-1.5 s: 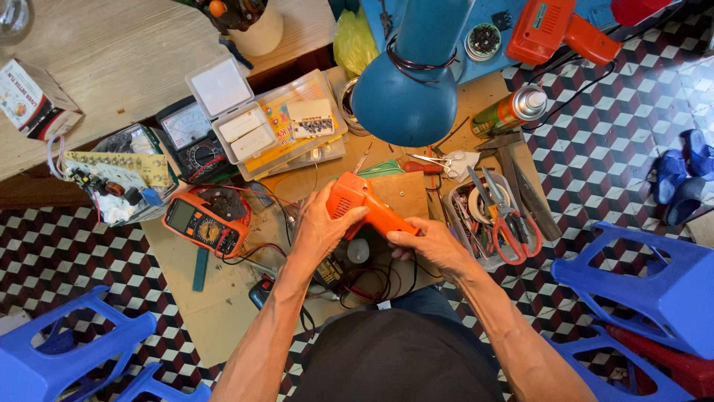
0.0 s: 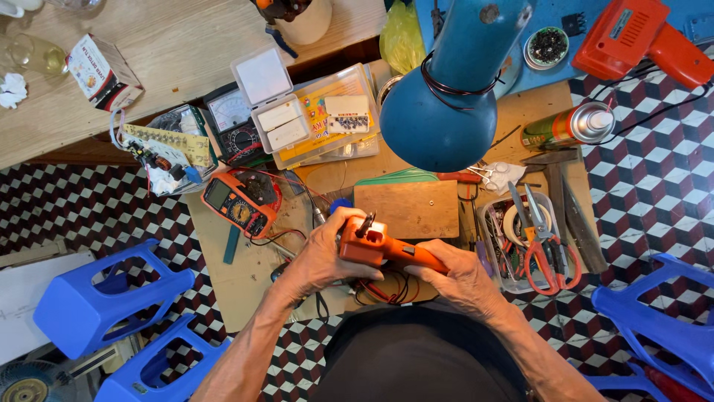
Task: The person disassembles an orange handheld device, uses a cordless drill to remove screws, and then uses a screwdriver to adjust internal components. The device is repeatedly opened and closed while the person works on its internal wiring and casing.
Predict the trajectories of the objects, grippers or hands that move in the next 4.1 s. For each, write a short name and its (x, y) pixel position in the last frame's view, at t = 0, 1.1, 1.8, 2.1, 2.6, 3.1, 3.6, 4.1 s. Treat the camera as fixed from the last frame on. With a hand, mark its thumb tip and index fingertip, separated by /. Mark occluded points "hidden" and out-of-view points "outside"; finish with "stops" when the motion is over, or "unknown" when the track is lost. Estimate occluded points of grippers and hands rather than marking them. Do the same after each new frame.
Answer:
orange soldering gun: (377, 245) (387, 262) (377, 229) (379, 231) (376, 227) (386, 243) stops
small metal screw: (431, 202) (431, 202) (431, 202) (431, 202) (431, 203) (398, 217) stops
left hand: (381, 279)/(367, 221) (397, 306)/(350, 222) (372, 229)/(367, 209) (372, 231)/(369, 212) (368, 224)/(365, 211) (379, 249)/(374, 215) (377, 255)/(375, 218) (379, 249)/(372, 217)
right hand: (415, 274)/(410, 254) (431, 270)/(427, 252) (408, 251)/(410, 249) (445, 213)/(448, 205) (433, 203)/(436, 198) (403, 211)/(402, 219) (400, 218)/(396, 222) (404, 220)/(396, 224)

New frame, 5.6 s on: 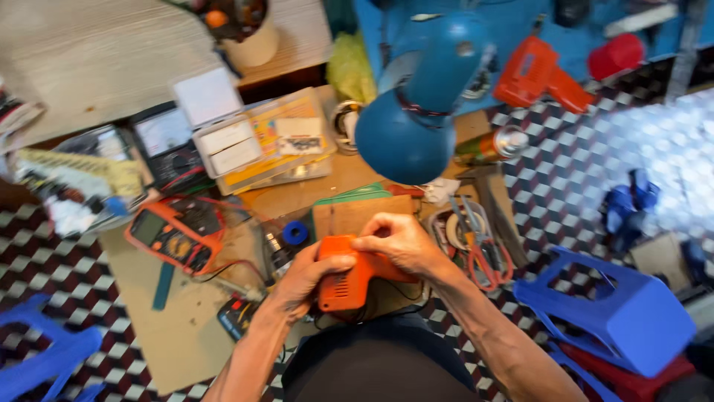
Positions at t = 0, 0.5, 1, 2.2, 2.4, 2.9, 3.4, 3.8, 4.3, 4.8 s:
orange soldering gun: (351, 269) (345, 255) (355, 248) (347, 258) (344, 263) (338, 268) (345, 279) (352, 284) (349, 282) (347, 279)
yellow and black cordless drill: (259, 293) (259, 293) (259, 293) (259, 293) (256, 322) (258, 305) (267, 296) (278, 295) (280, 296) (300, 329)
left hand: (348, 258)/(354, 245) (334, 247)/(333, 234) (347, 238)/(343, 227) (331, 254)/(334, 238) (329, 256)/(333, 239) (328, 263)/(335, 241) (336, 276)/(343, 251) (344, 279)/(350, 250) (340, 277)/(347, 248) (339, 273)/(346, 248)
right hand: (358, 242)/(362, 242) (507, 248)/(490, 262) (438, 272)/(451, 263) (361, 325)/(363, 308) (302, 339)/(300, 324) (282, 338)/(285, 323) (272, 321)/(280, 310) (263, 308)/(272, 297) (262, 312)/(271, 302) (280, 321)/(291, 313)

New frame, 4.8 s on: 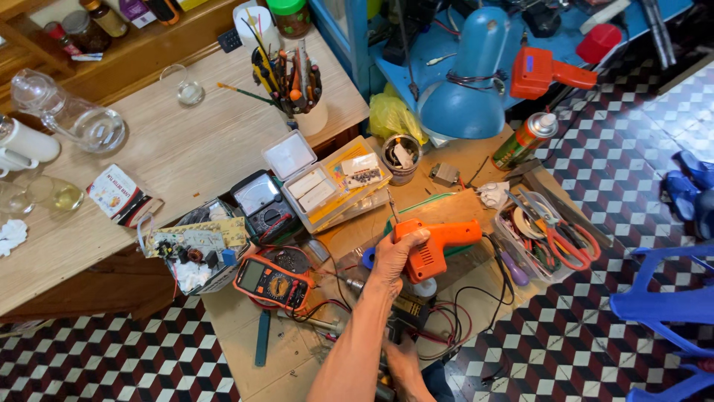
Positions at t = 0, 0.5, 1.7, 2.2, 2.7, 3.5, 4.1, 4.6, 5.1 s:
yellow and black cordless drill: (402, 315) outside (522, 231) (485, 208) (482, 206) (480, 209) (474, 211) (614, 233) (542, 220)
right hand: (375, 341)/(381, 337) (501, 401)/(499, 378) (510, 260)/(506, 249) (477, 240)/(474, 227) (474, 237)/(477, 226) (482, 238)/(475, 218) (476, 237)/(475, 213) (586, 237)/(580, 225) (532, 216)/(526, 217)

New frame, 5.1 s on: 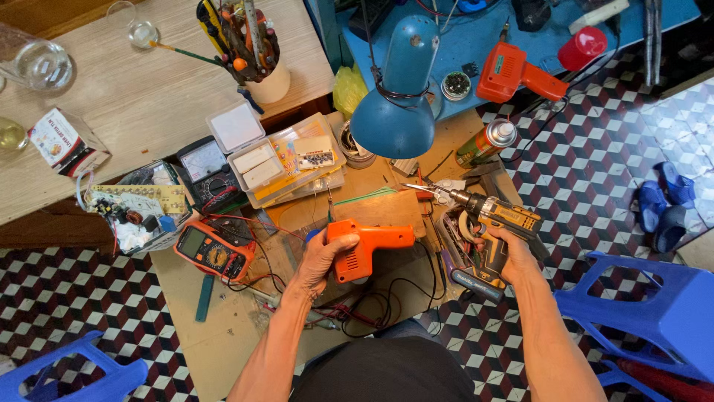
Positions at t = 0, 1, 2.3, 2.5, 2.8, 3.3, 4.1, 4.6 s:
orange soldering gun: (360, 246) (351, 260) (373, 246) (369, 247) (384, 245) (365, 254) (370, 238) (373, 246)
yellow and black cordless drill: (500, 231) (484, 228) stops
left hand: (351, 236)/(353, 230) (344, 270)/(349, 234) (350, 273)/(331, 242) (348, 259)/(335, 239) (365, 265)/(335, 234) (361, 247)/(362, 228) (365, 253)/(352, 205) (373, 254)/(357, 208)
right hand: (489, 227)/(485, 225) (387, 280)/(382, 263) (413, 266)/(394, 276) (415, 273)/(396, 274) (417, 277)/(399, 266) (374, 221)/(370, 212) (363, 196)/(372, 194) (292, 184)/(289, 145)

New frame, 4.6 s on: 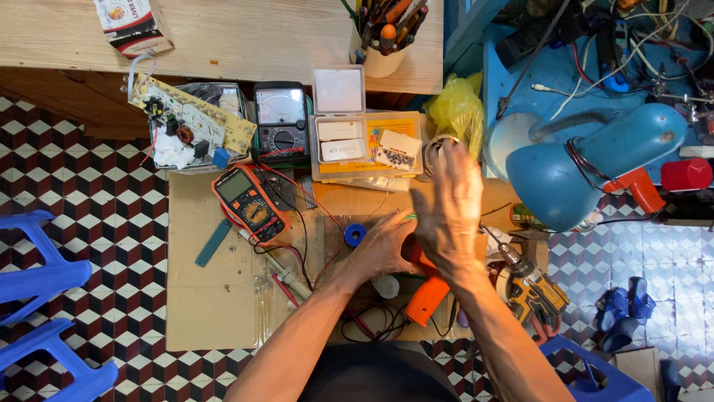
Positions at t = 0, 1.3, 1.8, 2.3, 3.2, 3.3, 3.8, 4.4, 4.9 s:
orange soldering gun: (425, 268) (429, 281) (442, 307) (444, 305) (409, 252) (409, 249) (420, 256) (415, 252) (413, 252)
yellow and black cordless drill: (534, 293) (534, 293) (534, 293) (534, 293) (511, 302) (529, 321) (543, 360) (541, 342) (523, 288)
left hand: (421, 276)/(424, 222) (446, 310)/(430, 245) (460, 347)/(446, 279) (457, 343)/(443, 279) (393, 230)/(384, 226) (392, 231)/(383, 226) (409, 242)/(400, 231) (406, 240)/(397, 227) (405, 236)/(397, 226)
right hand: (409, 187)/(437, 149) (433, 301)/(453, 265) (437, 311)/(468, 294) (440, 319)/(488, 298) (489, 312)/(502, 317) (499, 327)/(509, 327) (504, 355)/(504, 347) (504, 357)/(506, 334) (516, 321)/(522, 317)

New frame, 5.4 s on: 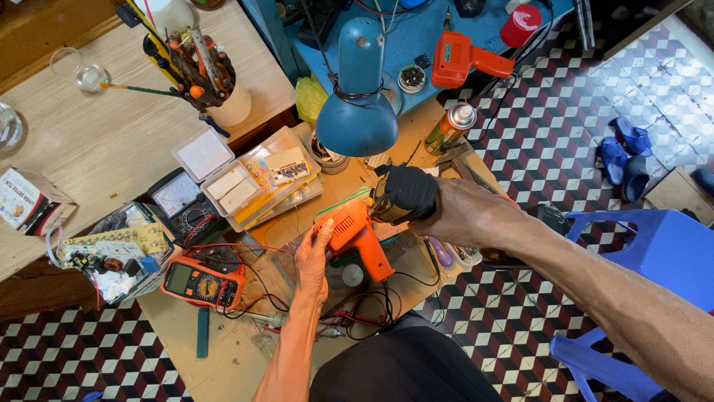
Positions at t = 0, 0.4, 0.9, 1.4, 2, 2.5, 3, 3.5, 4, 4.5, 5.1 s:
orange soldering gun: (350, 231) (351, 231) (349, 230) (351, 234) (356, 236) (364, 256) (367, 257) (362, 254) (359, 251) (353, 239) (373, 246)
yellow and black cordless drill: (406, 197) (405, 198) (532, 227) (479, 212) (464, 204) stops
left hand: (328, 224)/(330, 221) (328, 225)/(331, 220) (324, 223)/(327, 222) (326, 228)/(328, 226) (362, 247)/(336, 221) (379, 278)/(346, 236) (381, 278)/(349, 237) (378, 275)/(347, 235) (379, 255)/(339, 226) (371, 240)/(332, 219) (376, 271)/(354, 210)
right hand: (418, 229)/(426, 219) (408, 231)/(419, 216) (510, 234)/(510, 222) (474, 211)/(472, 210) (384, 254)/(371, 205) (385, 273)/(359, 232) (385, 281)/(360, 236) (380, 277)/(357, 233) (368, 215)/(356, 228) (375, 192)/(352, 220) (385, 174)/(363, 207)

